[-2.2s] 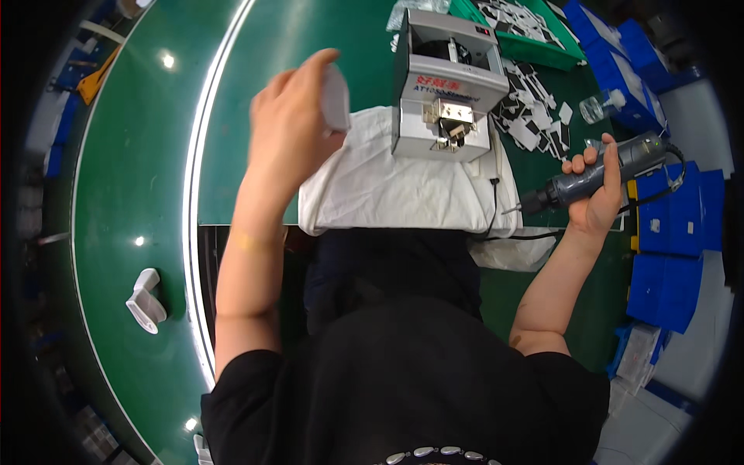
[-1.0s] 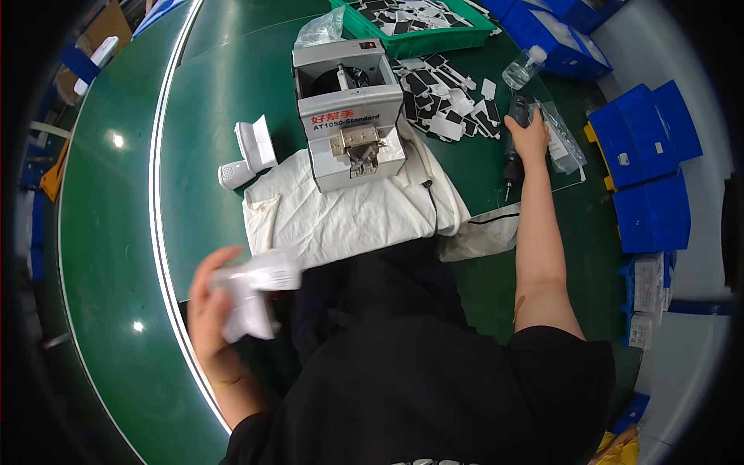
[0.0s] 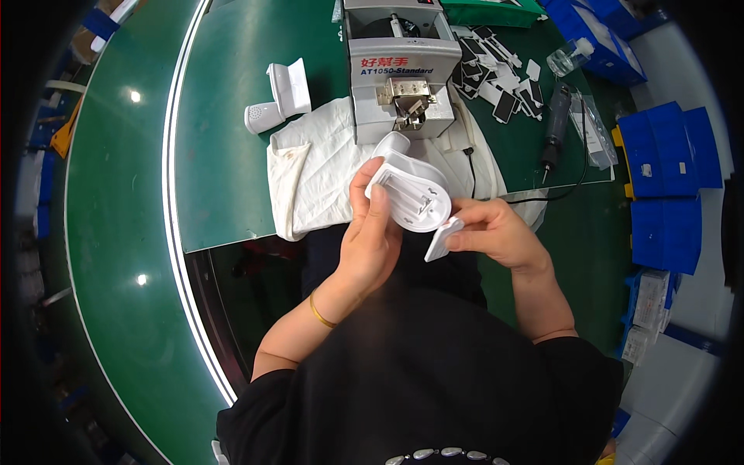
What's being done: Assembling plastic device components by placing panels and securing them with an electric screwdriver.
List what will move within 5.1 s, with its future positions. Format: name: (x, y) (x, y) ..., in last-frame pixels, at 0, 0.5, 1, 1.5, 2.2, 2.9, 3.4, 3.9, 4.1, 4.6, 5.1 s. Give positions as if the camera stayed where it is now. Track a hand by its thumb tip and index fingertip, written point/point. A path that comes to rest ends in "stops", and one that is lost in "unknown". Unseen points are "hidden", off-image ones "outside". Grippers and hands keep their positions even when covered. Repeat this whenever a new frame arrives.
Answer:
dark electric screwdriver: (557, 123) (557, 123) (557, 123) (557, 123) (558, 109) (556, 26) outside outside (142, 70) (213, 127) (333, 116)
white plastic device housing: (407, 189) (442, 218) (414, 218) (419, 214) (415, 207) (406, 197) stops
small white battery cover panel: (443, 238) (458, 202) (432, 211) (421, 222) (414, 213) (408, 205) (405, 208) (408, 207) stops
left hand: (375, 185)/(377, 155) (410, 244)/(418, 181) (412, 245)/(410, 164) (422, 250)/(410, 169) (434, 254)/(406, 160) (421, 233)/(414, 176) (417, 239)/(420, 191) stops
right hand: (452, 242)/(438, 228) (451, 209)/(439, 190) (437, 213)/(430, 178) (432, 208)/(436, 148) (524, 113)/(543, 95) (520, 55)/(541, 1) (419, 41)/outside (429, 14)/outside (449, 39)/outside (434, 125)/(448, 57) (415, 131)/(433, 78)

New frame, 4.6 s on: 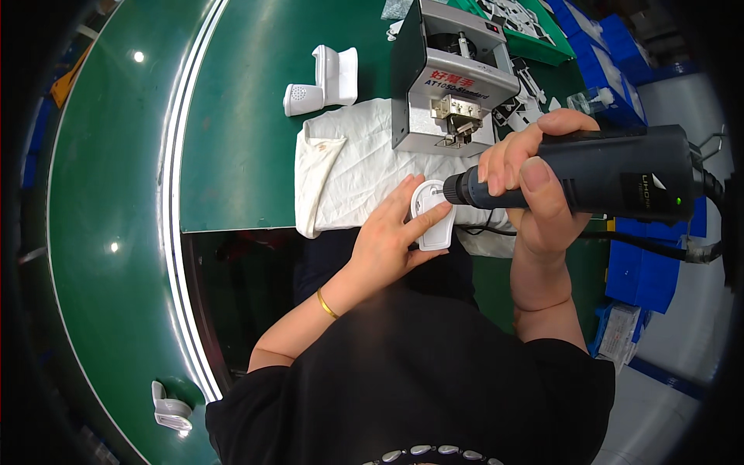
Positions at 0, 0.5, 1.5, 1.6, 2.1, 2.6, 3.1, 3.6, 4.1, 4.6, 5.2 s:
dark electric screwdriver: (579, 174) (535, 162) (560, 163) (570, 153) (567, 160) stops
white plastic device housing: (432, 215) (434, 216) (185, 101) (132, 108) (148, 83) stops
white plastic device housing: (171, 409) (171, 409) (171, 409) (171, 409) (171, 409) (295, 334) (481, 235) (453, 216) (448, 220) (456, 224) (479, 238)
small white battery cover panel: hidden hidden hidden hidden hidden hidden hidden (530, 135) (450, 230) (443, 238) (450, 236)
left hand: (439, 250)/(448, 206) (440, 251)/(449, 207) (207, 137)/(179, 126) (146, 119)/(131, 125) (128, 283)/(104, 287) (217, 265)/(243, 212) (446, 266)/(459, 178) (447, 255)/(437, 166) (450, 259)/(437, 172) (441, 228)/(434, 163) (453, 268)/(453, 185)
right hand: (527, 166)/(545, 107) (503, 164)/(527, 121) (562, 128)/(562, 132) (562, 134)/(563, 128) (579, 132)/(587, 134) (367, 295)/(375, 238) (494, 165)/(494, 140) (530, 136)/(533, 110) (453, 226)/(455, 193) (455, 221)/(465, 158) (552, 133)/(579, 131)

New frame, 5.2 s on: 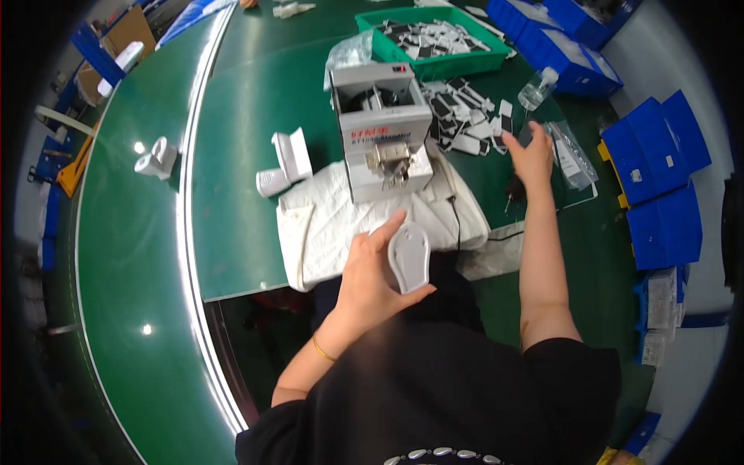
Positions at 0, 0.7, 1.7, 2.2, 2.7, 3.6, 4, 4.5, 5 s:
dark electric screwdriver: (522, 157) (510, 117) (463, 107) (471, 168) (469, 174) (473, 150) (521, 148) (539, 145) (523, 154)
white plastic device housing: (408, 256) (397, 247) (393, 244) (386, 247) (384, 246) (393, 247) (386, 258) (191, 216) (152, 206)
small white battery cover panel: (409, 262) (402, 252) (402, 251) (403, 256) (405, 255) (393, 254) hidden hidden hidden
left hand: (425, 290)/(396, 219) (421, 289)/(401, 229) (413, 274)/(408, 233) (416, 276)/(406, 235) (416, 275)/(408, 235) (409, 274)/(402, 236) (362, 275)/(392, 263) (202, 234)/(178, 223) (177, 210)/(152, 224)
right hand: (505, 135)/(532, 122) (506, 113)/(511, 81) (402, 126)/(412, 87) (407, 184)/(421, 136) (400, 189)/(412, 147) (432, 161)/(441, 123) (512, 135)/(522, 133) (545, 123)/(555, 123) (524, 139)/(522, 128)

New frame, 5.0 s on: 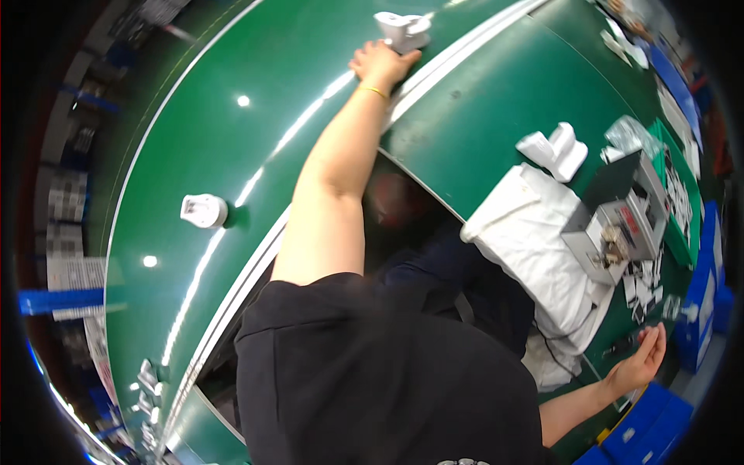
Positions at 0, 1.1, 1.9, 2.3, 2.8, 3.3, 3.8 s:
white plastic device housing: (402, 31) (526, 38) stops
white plastic device housing: (203, 210) (580, 303) (541, 282) (540, 287) (540, 289) (532, 306) (521, 280)
small white battery cover panel: hidden hidden (633, 288) (566, 293) (549, 298) (532, 315) (536, 300)
left hand: (418, 58)/(381, 41) (542, 331)/(579, 275) (523, 317)/(562, 249) (525, 319)/(565, 261) (524, 320)/(565, 262) (519, 336)/(566, 279) (517, 335)/(562, 265)
right hand: (655, 332)/(660, 324) (589, 318)/(615, 285) (628, 286)/(638, 282) (571, 296)/(577, 277) (557, 295)/(566, 283) (545, 313)/(568, 276) (545, 295)/(574, 269)

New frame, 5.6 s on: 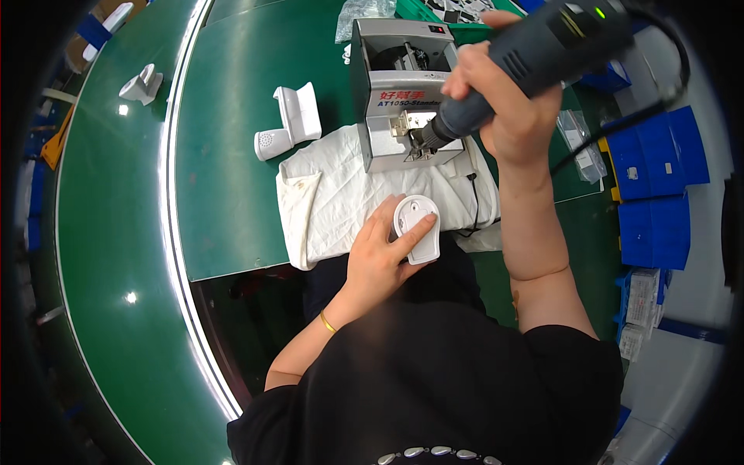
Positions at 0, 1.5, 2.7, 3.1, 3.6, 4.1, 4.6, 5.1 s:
dark electric screwdriver: (529, 70) (525, 169) (532, 140) (536, 132) stops
white plastic device housing: (291, 121) (291, 121) (291, 121) (291, 121) (289, 106) (279, 115) (276, 130) (276, 130)
white plastic device housing: (416, 229) (414, 229) (188, 175) (127, 182) (127, 146) stops
left hand: (420, 256)/(431, 218) (420, 257)/(429, 215) (194, 196)/(171, 189) (150, 189)/(128, 204) (318, 110)/(314, 87) (302, 143)/(280, 86) (198, 436)/(181, 451) outside
right hand: (463, 69)/(478, 17) (452, 173)/(472, 129) (542, 122)/(554, 118) (510, 134)/(509, 122) (486, 141)/(480, 128) (447, 169)/(441, 159) (363, 274)/(352, 270) (349, 320)/(340, 314)

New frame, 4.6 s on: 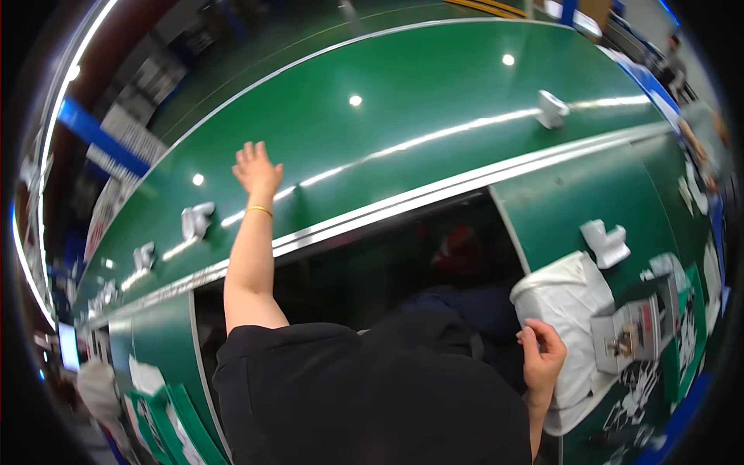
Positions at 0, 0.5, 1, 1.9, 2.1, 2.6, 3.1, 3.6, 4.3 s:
white plastic device housing: (196, 220) (199, 213) (505, 291) (542, 390) (552, 385) (562, 364) (548, 358) (544, 359) (541, 366)
small white battery cover panel: hidden hidden hidden hidden hidden (635, 381) (567, 374) (550, 364) (535, 373)
left hand: (277, 167)/(258, 143) (205, 199)/(200, 203) (420, 182)/(426, 153) (510, 376)/(564, 361) (501, 387)/(572, 358) (527, 381)/(581, 333) (526, 373)/(581, 329) (528, 373)/(579, 333) (537, 373)/(568, 339)
right hand: (524, 330)/(525, 321) (491, 327)/(493, 319) (482, 340)/(497, 326) (520, 390)/(539, 370) (539, 385)/(549, 375) (622, 380)/(627, 366) (572, 378)/(582, 365) (560, 366)/(571, 351) (545, 374)/(570, 357)

